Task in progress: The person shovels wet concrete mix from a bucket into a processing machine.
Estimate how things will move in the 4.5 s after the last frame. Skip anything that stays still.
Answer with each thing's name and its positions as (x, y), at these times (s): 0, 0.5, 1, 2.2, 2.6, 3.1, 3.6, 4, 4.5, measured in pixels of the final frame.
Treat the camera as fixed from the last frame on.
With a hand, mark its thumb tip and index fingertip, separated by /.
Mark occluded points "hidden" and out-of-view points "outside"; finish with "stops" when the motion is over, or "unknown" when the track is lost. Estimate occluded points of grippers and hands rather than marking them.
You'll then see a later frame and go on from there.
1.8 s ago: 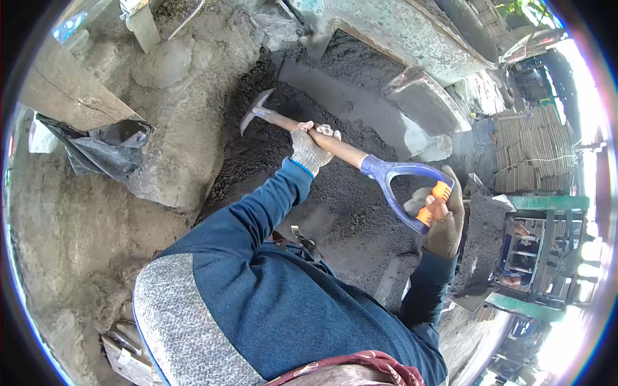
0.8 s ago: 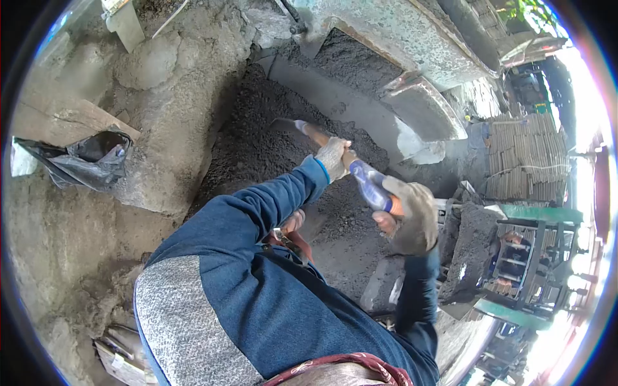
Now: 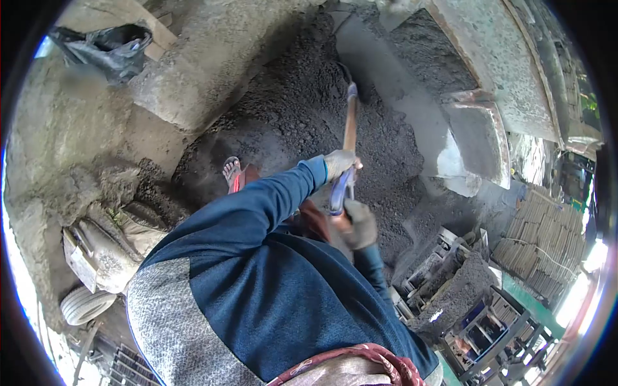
shovel with wooden shaft and blue D-handle: (350, 135) (253, 123) (216, 167) (342, 169) (463, 252) (349, 141) (188, 184) (221, 149) (250, 177)
left hand: (362, 162)/(358, 165) (138, 154)/(159, 162) (144, 245)/(153, 247) (229, 144)/(231, 160) (428, 226)/(423, 211) (234, 125)/(237, 139) (132, 236)/(142, 236) (172, 184)/(179, 191) (161, 195)/(165, 209)
right hand: (342, 214)/(349, 198) (321, 91)/(320, 93) (209, 163)/(205, 163) (340, 160)/(340, 161) (472, 255)/(469, 253) (363, 133)/(361, 136) (190, 177)/(188, 179) (229, 134)/(230, 135) (254, 166)/(253, 169)

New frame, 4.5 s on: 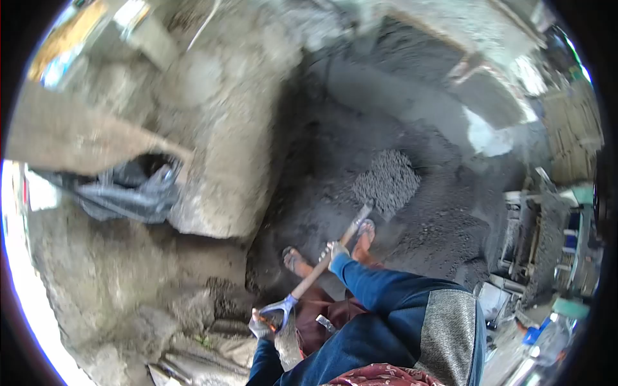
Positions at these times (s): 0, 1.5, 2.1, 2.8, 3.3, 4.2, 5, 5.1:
shovel with wooden shaft and blue D-handle: (333, 253) (445, 212) (292, 269) (382, 245) (569, 205) (536, 279) (434, 280) (446, 279)
left hand: (252, 308)/(262, 319) (335, 236)/(341, 250) (247, 322)/(257, 327) (290, 277)/(297, 290) (550, 186)/(542, 180) (369, 210)/(364, 213) (434, 234)/(432, 241) (440, 233)/(438, 239)
right hand: (329, 241)/(330, 244) (447, 193)/(448, 198) (288, 262)/(287, 265) (378, 236)/(375, 237) (568, 197)/(566, 197) (500, 280)/(506, 282) (435, 333)/(442, 329) (448, 351)/(456, 347)

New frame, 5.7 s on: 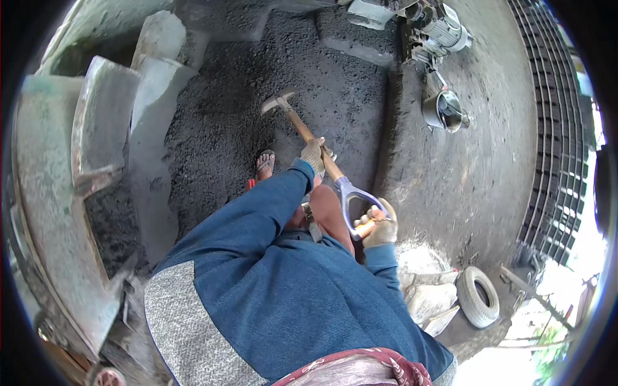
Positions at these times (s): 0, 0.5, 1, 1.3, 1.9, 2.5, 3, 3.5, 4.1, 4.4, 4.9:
shovel with wooden shaft and blue D-handle: (317, 149) (330, 185) (313, 176) (343, 239) (350, 285) (293, 200) (311, 190) (353, 97) outside (375, 35) (386, 98)
left hand: (323, 138)/(322, 145) (341, 185)/(339, 187) (316, 174)/(312, 176) (346, 239)/(343, 239) (344, 270)/(341, 270) (254, 144)/(257, 154) (296, 145)/(296, 154) (385, 91)/(379, 93) outside (405, 18)/(399, 19) (414, 91)/(411, 86)
right hand: (373, 208)/(381, 198) (366, 254)/(381, 243) (326, 236)/(334, 232) (360, 295)/(367, 292) (350, 340)/(358, 331) (377, 267)/(391, 261) (372, 256)/(374, 255) (378, 255)/(377, 254) (405, 93)/(398, 90) (406, 203)/(406, 201) (400, 258)/(397, 258)

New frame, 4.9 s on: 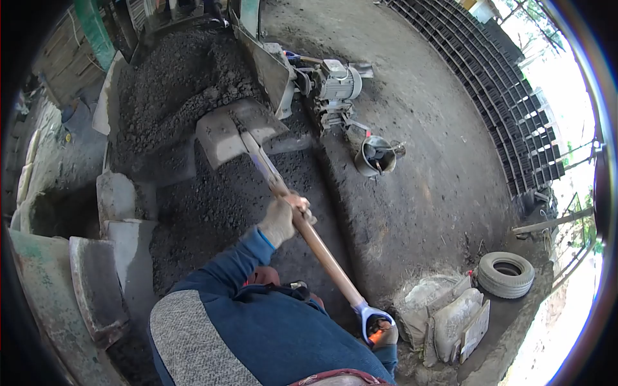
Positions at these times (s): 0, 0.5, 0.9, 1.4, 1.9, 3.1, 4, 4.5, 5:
shovel with wooden shaft and blue D-handle: (293, 210) (229, 125) (302, 157) (184, 171) (196, 96) (248, 355) (238, 378) outside outside
left hand: (301, 202)/(298, 198) (222, 73)/(219, 77) (245, 95)/(264, 112) (179, 146)/(239, 135) (165, 77)/(175, 81) (227, 351)/(230, 348) (230, 357)/(231, 356) outside/(221, 384) outside
right hand: (381, 318)/(378, 319) (282, 221)/(286, 217) (462, 292)/(470, 277) unknown

